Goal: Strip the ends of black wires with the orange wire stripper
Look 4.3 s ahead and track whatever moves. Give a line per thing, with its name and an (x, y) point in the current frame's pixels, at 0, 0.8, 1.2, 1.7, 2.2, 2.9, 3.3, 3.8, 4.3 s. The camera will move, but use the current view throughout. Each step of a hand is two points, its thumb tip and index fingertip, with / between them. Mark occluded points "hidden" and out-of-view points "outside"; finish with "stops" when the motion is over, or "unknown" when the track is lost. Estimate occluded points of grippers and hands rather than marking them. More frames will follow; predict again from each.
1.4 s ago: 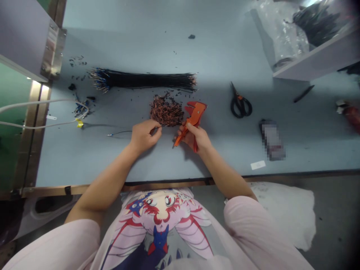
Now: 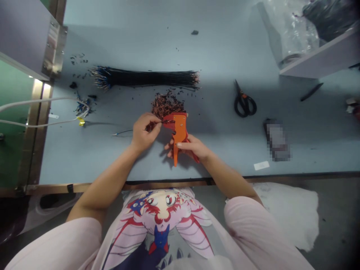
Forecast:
orange wire stripper: (180, 133) (180, 135) (180, 134) (181, 134) (187, 128) (188, 140) (222, 123) (220, 124) (217, 123)
single black wire: (132, 130) (133, 130) (133, 129) (132, 128) (128, 128) (124, 130) (125, 131) (129, 131) (136, 126)
left hand: (160, 124)/(160, 124) (160, 124)/(161, 126) (160, 125)/(161, 126) (160, 125)/(162, 126) (156, 121)/(156, 121) (149, 115)/(150, 115) (151, 117)/(152, 117) (157, 121)/(158, 122) (161, 130)/(162, 131)
right hand: (176, 146)/(172, 143) (176, 145)/(172, 145) (175, 144)/(176, 147) (175, 144)/(180, 149) (188, 136)/(179, 136) (190, 146)/(192, 135) (215, 129)/(228, 122) (199, 123)/(205, 110) (175, 123)/(172, 123)

